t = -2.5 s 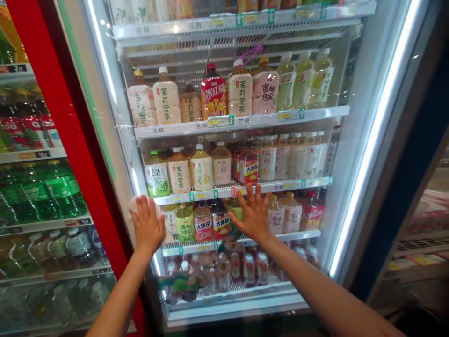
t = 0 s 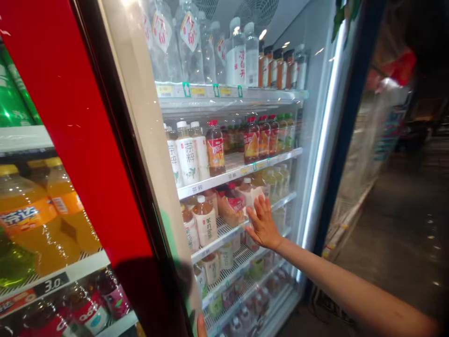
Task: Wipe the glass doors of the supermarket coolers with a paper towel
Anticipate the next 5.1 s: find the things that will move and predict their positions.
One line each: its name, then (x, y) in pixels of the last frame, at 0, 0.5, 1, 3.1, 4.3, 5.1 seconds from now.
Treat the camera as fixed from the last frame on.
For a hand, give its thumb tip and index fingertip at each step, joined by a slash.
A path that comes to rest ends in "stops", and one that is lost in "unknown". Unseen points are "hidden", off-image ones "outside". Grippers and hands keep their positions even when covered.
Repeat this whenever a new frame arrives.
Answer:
glass cooler door: (235, 168) (235, 168) (240, 176) outside hidden hidden
right hand: (244, 224)/(247, 210) (246, 221)/(246, 209) (255, 233)/(250, 209) unknown

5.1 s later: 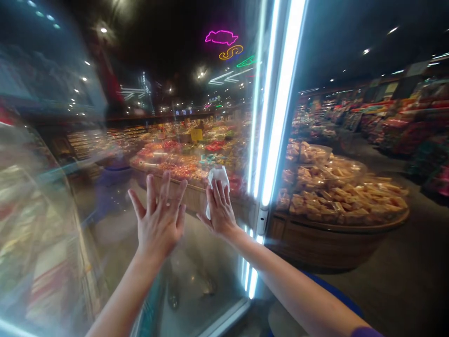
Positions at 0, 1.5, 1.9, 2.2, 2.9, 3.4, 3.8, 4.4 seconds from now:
white paper towel: (218, 185) (209, 187) (182, 206) (164, 191) (139, 202) (188, 206) (230, 190) (258, 167)
glass cooler door: (161, 168) (170, 173) (156, 185) (146, 193) (137, 188) (155, 180) (177, 169) (192, 163)
left hand: (183, 206)/(188, 181) (164, 222)/(157, 197) (136, 237)/(122, 214) (117, 250)/(97, 227) (112, 256)/(80, 243) (151, 233)/(130, 215) (196, 214)/(190, 194) (219, 207)/(221, 186)
right hand: (196, 205)/(210, 177) (183, 213)/(197, 183) (157, 230)/(168, 199) (136, 235)/(145, 201) (117, 246)/(121, 217) (165, 227)/(174, 202) (209, 208)/(221, 185) (235, 197)/(250, 176)

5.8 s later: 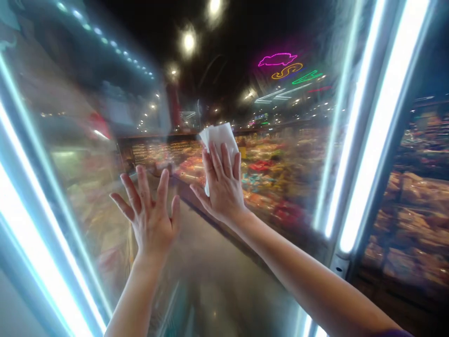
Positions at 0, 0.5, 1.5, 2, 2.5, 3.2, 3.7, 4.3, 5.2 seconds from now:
white paper towel: (219, 148) (162, 154) (264, 98) (323, 122) (317, 121) (180, 146) (125, 167) (117, 251) (232, 184)
glass cooler door: (200, 187) (197, 191) (224, 174) (249, 171) (229, 172) (231, 181) (221, 187) (211, 193) (204, 188)
left hand: (177, 200)/(166, 172) (136, 203)/(118, 177) (215, 171)/(221, 135) (283, 155)/(298, 119) (241, 171)/(260, 136) (151, 199)/(144, 164) unknown
right hand: (189, 190)/(205, 153) (141, 203)/(145, 168) (228, 160)/(236, 121) (286, 161)/(310, 118) (279, 160)/(301, 118) (174, 193)/(169, 139) (136, 232)/(115, 185) (126, 287)/(98, 250) (206, 228)/(214, 199)

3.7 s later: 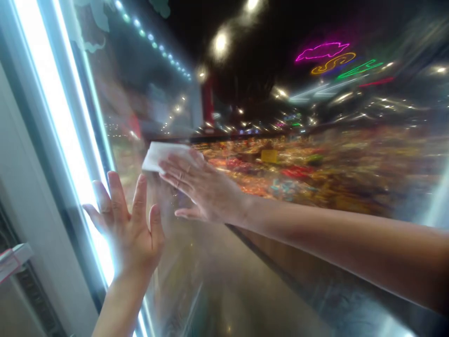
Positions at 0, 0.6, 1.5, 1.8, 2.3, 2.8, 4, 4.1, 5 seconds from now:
white paper towel: (168, 160) (155, 234) (265, 184) (310, 243) (388, 202) (374, 201) (189, 236) (191, 242) (227, 243)
glass cooler door: (259, 184) (247, 190) (235, 186) (238, 177) (257, 170) (251, 181) (251, 194) (254, 193) (249, 185)
right hand: (174, 219)/(161, 175) (161, 266)/(142, 230) (234, 225)/(245, 197) (284, 255)/(301, 234) (340, 238)/(370, 215) (322, 237)/(357, 216) (183, 276)/(179, 251) (190, 278)/(187, 251) (286, 232)/(306, 212)

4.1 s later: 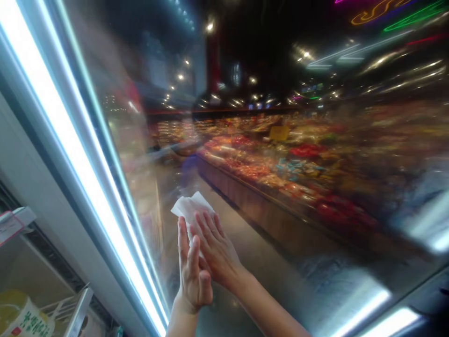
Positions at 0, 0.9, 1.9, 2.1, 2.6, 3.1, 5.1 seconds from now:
white paper towel: (193, 212) (229, 214) (270, 171) (284, 204) (278, 195) (247, 195) (183, 159)
glass cooler door: (263, 164) (257, 158) (262, 149) (258, 146) (260, 150) (263, 153) hidden
left hand: (203, 270)/(193, 238) (226, 208)/(236, 191) (294, 187)/(315, 162) (300, 209)/(329, 194) (283, 204)/(309, 183) (251, 202)/(273, 185) (191, 158)/(198, 129)
right hand: (192, 243)/(190, 220) (290, 206)/(318, 185) (330, 204)/(344, 182) (331, 204)/(340, 183) (324, 206)/(325, 184) (328, 205)/(328, 183) unknown

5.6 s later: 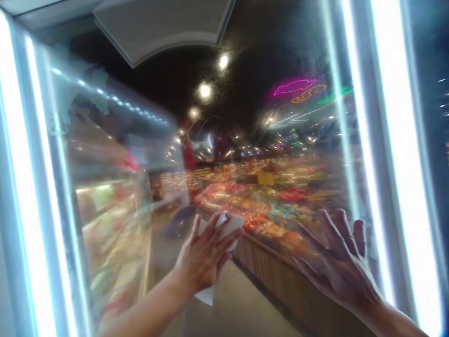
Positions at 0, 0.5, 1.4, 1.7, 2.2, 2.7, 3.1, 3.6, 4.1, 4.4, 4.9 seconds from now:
white paper towel: (217, 245) (225, 190) (222, 223) (210, 298) (157, 262) (127, 276) (117, 289) (183, 313) (244, 305) (278, 293) (301, 336)
glass cooler door: hidden (223, 211) (240, 219) (236, 223) (235, 230) (225, 234) (223, 232) (221, 223) (223, 216) (230, 220) (231, 220)
left hand: (229, 245)/(241, 221) (242, 191)/(252, 164) (235, 235)/(236, 208) (215, 285)/(213, 263) (174, 275)/(172, 252) (143, 278)/(136, 257) (134, 289)/(123, 267) (187, 297)/(188, 278) (257, 295)/(268, 274) (283, 297)/(298, 274) (308, 326)/(330, 310)

